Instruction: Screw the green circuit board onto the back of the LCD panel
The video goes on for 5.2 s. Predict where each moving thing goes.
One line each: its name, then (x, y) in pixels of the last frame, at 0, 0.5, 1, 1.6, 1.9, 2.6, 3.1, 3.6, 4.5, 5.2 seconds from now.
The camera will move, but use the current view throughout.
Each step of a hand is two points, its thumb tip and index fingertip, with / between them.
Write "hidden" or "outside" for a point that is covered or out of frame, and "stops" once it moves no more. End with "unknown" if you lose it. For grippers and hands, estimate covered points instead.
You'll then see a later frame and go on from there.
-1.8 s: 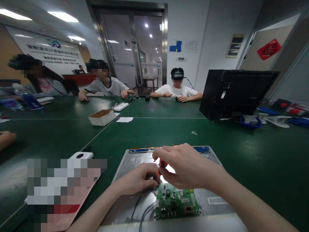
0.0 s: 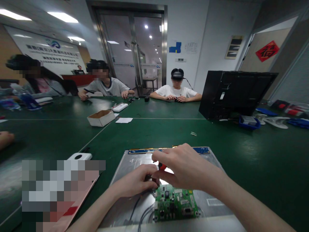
right hand: (156, 171)/(158, 167) (160, 172)/(158, 166) (159, 170)/(158, 167) (162, 171)/(157, 167) (162, 170)/(157, 166) (159, 171)/(158, 165) (162, 172)/(158, 167) (160, 170)/(158, 166) (160, 169)/(156, 163) (161, 167)/(158, 160)

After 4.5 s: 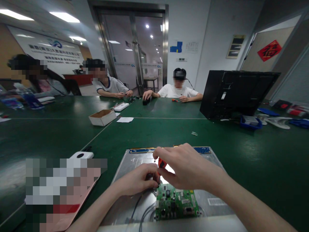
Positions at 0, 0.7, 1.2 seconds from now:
red and black screwdriver: (162, 165) (164, 162) (171, 154)
left hand: (157, 187)/(159, 185) (155, 188)/(158, 183) (152, 168)/(157, 164)
right hand: (162, 168)/(158, 162) (163, 166)/(160, 159) (167, 158)/(166, 150)

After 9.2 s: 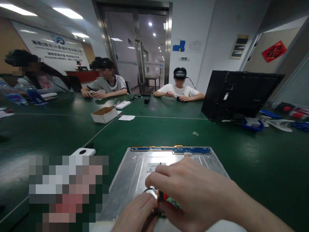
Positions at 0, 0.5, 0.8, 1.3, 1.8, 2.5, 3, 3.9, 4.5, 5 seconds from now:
red and black screwdriver: (162, 196) (162, 196) (163, 195) (162, 196) (164, 201) (164, 204) (163, 205) (164, 201) (161, 202) (162, 198)
right hand: (164, 210)/(158, 197) (162, 208)/(158, 196) (162, 204)/(159, 196) (167, 208)/(156, 197) (170, 214)/(162, 205) (169, 216)/(163, 207) (166, 219)/(164, 208) (158, 215)/(163, 204) (159, 215)/(160, 203) (159, 211)/(161, 203)

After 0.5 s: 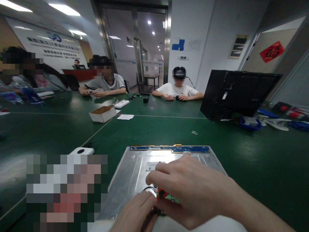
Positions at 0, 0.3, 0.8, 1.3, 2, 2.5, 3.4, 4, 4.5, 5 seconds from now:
red and black screwdriver: (161, 194) (162, 194) (161, 194) (164, 199) (163, 202) (162, 204) (163, 200) (161, 200) (162, 197) (163, 199)
right hand: (162, 206)/(158, 195) (161, 202)/(159, 194) (167, 206)/(155, 195) (169, 212)/(161, 203) (169, 214)/(162, 205) (165, 217)/(164, 206) (158, 213)/(162, 203) (159, 213)/(160, 201) (158, 209)/(161, 201) (157, 210)/(160, 201)

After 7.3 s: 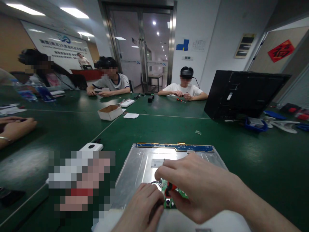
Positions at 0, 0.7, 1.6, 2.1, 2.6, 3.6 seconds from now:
right hand: (174, 199)/(166, 189) (170, 193)/(163, 185) (172, 199)/(164, 189) (170, 196)/(164, 186) (172, 198)/(168, 190) (166, 199)/(166, 188)

